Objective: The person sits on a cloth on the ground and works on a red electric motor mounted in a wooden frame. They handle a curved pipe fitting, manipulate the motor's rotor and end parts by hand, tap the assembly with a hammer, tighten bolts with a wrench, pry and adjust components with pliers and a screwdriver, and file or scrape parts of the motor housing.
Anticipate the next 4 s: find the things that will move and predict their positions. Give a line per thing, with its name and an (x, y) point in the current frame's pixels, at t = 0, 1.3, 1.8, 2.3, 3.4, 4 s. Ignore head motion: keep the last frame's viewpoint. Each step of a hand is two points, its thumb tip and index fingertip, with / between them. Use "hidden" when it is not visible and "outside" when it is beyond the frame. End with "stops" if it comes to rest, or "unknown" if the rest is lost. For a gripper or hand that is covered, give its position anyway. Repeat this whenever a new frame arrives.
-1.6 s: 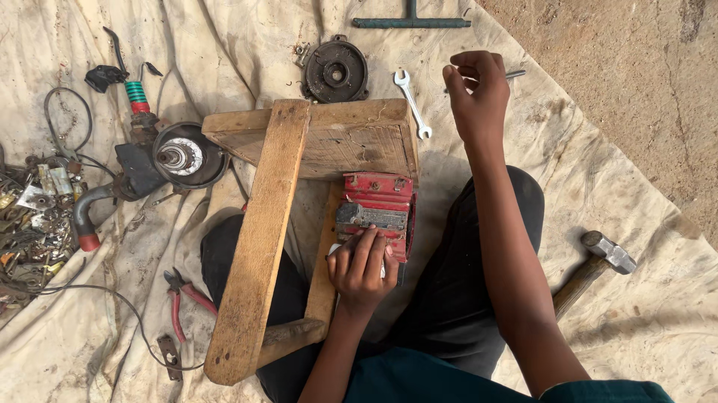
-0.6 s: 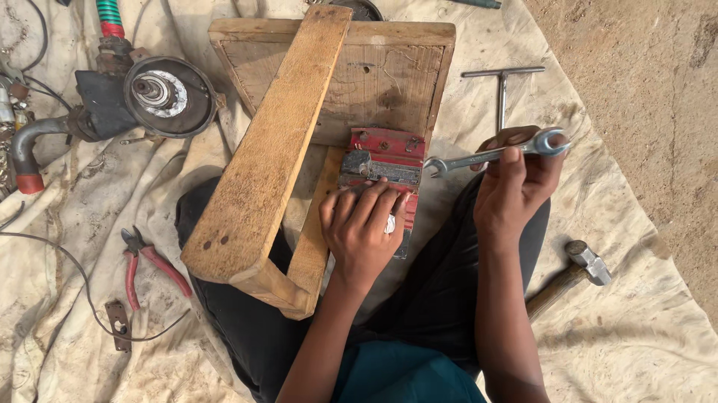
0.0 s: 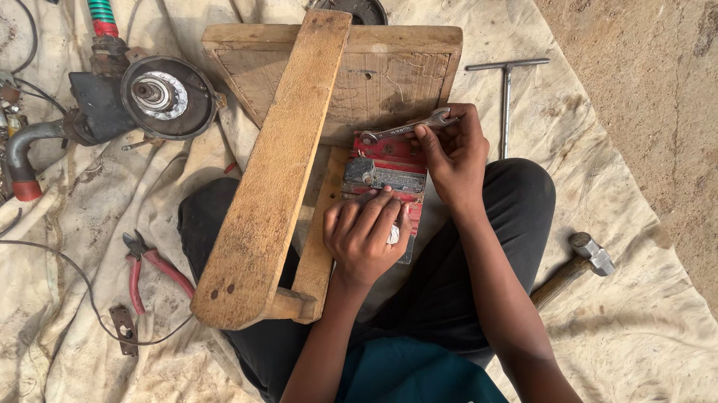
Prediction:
steel T-handle socket wrench: (506, 103) (506, 103) (506, 103) (506, 103) (509, 95) (651, 228)
large shiny open-end spanner: (406, 128) (448, 128) stops
right hand: (421, 127)/(436, 118) (508, 77)/(521, 69) unknown

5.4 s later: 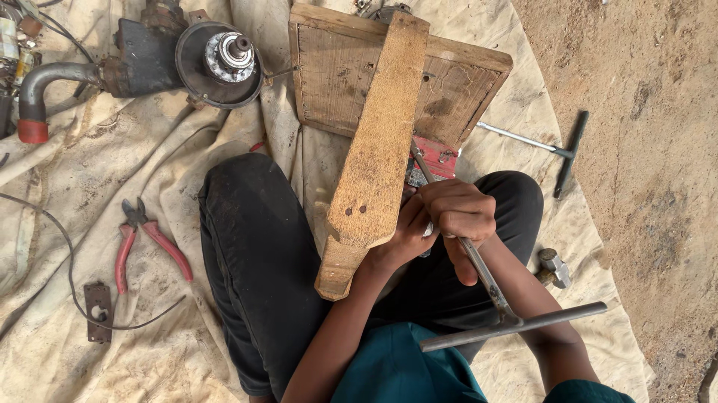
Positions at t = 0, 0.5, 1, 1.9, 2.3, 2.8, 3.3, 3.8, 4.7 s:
steel T-handle socket wrench: (480, 269) (478, 270) (506, 248) (541, 236) (529, 202) stops
smaller dull open-end spanner: hidden hidden hidden hidden hidden hidden hidden (464, 188) (425, 152)
left hand: (437, 210)/(433, 209) (433, 211)/(426, 209) (439, 207)/(429, 203) (436, 205)/(423, 204) (427, 230)/(418, 224) (397, 209)/(390, 202) (428, 229)/(419, 221) (426, 201)/(407, 188) (429, 213)/(401, 189)
right hand: (485, 290)/(457, 229) (484, 299)/(454, 238) (504, 266)/(470, 210) (544, 232)/(544, 240) outside unknown

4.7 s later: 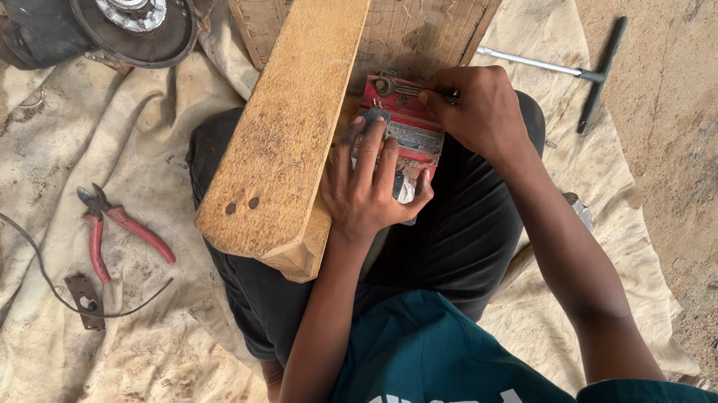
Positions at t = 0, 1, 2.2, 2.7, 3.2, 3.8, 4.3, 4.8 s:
smaller dull open-end spanner: (417, 92) (429, 92) (419, 84) (418, 69) (526, 34) (437, 65) (441, 64) (442, 64)
left hand: (423, 168)/(389, 142) (426, 166)/(396, 146) (377, 171)/(320, 129) (365, 176)/(340, 151) (372, 184)/(341, 149) (369, 178)/(340, 150) stops
right hand: (428, 95)/(429, 88) (436, 95)/(441, 90) (420, 85)/(436, 78) (422, 65)/(426, 53) (502, 50)/(508, 46) (434, 67)/(462, 51) (439, 65)/(470, 43) (440, 64)/(470, 43)

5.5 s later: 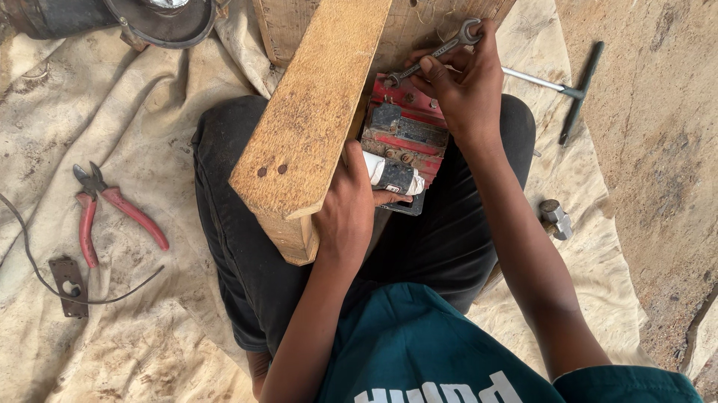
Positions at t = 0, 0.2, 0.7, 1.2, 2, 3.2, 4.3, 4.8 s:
smaller dull open-end spanner: (433, 55) (427, 54) (389, 39) (358, 49) (433, 56) (426, 49) (408, 37) (416, 47)
left hand: (384, 192)/(343, 146) (377, 183)/(343, 146) (382, 170)/(344, 143) (365, 157)/(343, 141) (370, 166)/(342, 145) (370, 164)/(343, 142) (382, 173)/(344, 143) (372, 162)/(345, 142)
right hand: (427, 57)/(453, 25) (424, 54)/(450, 5) (390, 42)/(398, 32) (356, 46)/(353, 45) (428, 60)/(476, 24) (423, 49)/(462, 3) (407, 48)/outside (354, 57)/(362, 44)

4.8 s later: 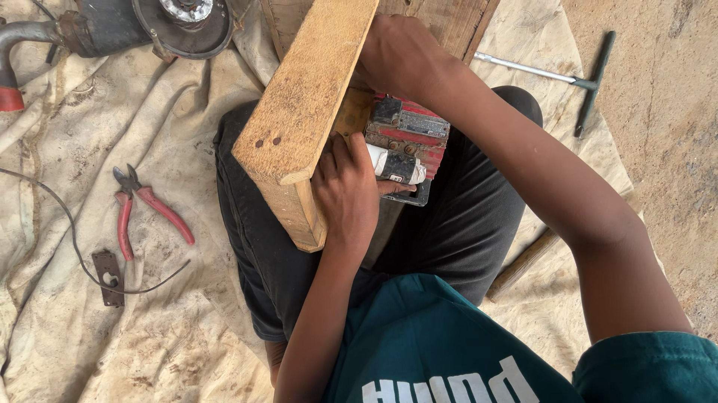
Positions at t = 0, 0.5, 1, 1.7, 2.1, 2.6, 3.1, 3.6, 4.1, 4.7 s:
smaller dull open-end spanner: (418, 47) (426, 57) (434, 67) (434, 63) (425, 55) (413, 53) (406, 57) (403, 52) (389, 51) (407, 59)
left hand: (381, 159)/(353, 140) (376, 160)/(351, 140) (398, 187)/(352, 145) (388, 172)/(350, 144) (379, 164)/(350, 142) (385, 168)/(350, 142) (388, 173)/(351, 143) (384, 170)/(350, 144) (379, 164)/(351, 141) (391, 175)/(351, 145)
right hand: (361, 61)/(369, 48) (327, 84)/(316, 70) (453, 43)/(453, 45) (453, 40)/(454, 42) (435, 30)/(442, 23) (419, 30)/(428, 13) (415, 20)/(428, 11) (406, 17)/(416, 7) (377, 19)/(386, 4) (305, 80)/(293, 73)

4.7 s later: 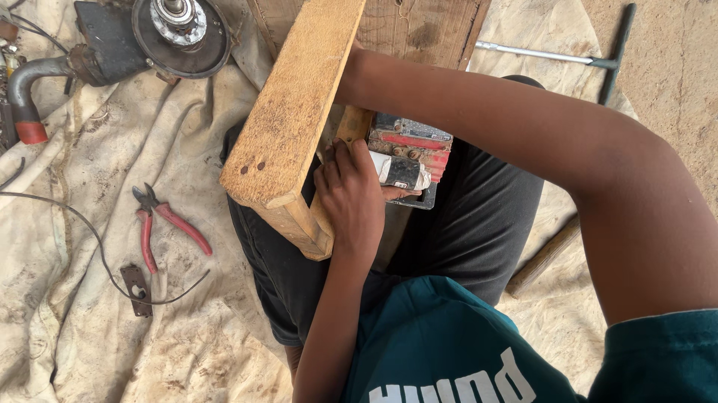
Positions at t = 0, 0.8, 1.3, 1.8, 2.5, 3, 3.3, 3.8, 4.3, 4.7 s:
smaller dull open-end spanner: (409, 56) (436, 68) (436, 66) (421, 49) (455, 70) hidden hidden hidden hidden hidden
left hand: (402, 176)/(358, 149) (399, 180)/(355, 147) (401, 179)/(354, 150) (390, 169)/(354, 149) (395, 174)/(362, 147) (414, 178)/(364, 138) (424, 185)/(367, 138) (412, 162)/(401, 130) (197, 283)/(195, 277) (174, 208)/(141, 212)
right hand: (309, 85)/(297, 79) (444, 50)/(452, 55) (451, 46)/(459, 54) (419, 40)/outside (442, 69)/(454, 54) (539, 185)/(550, 182) (588, 130)/(588, 124) (411, 156)/(400, 138) (359, 185)/(378, 146) (361, 180)/(375, 149)

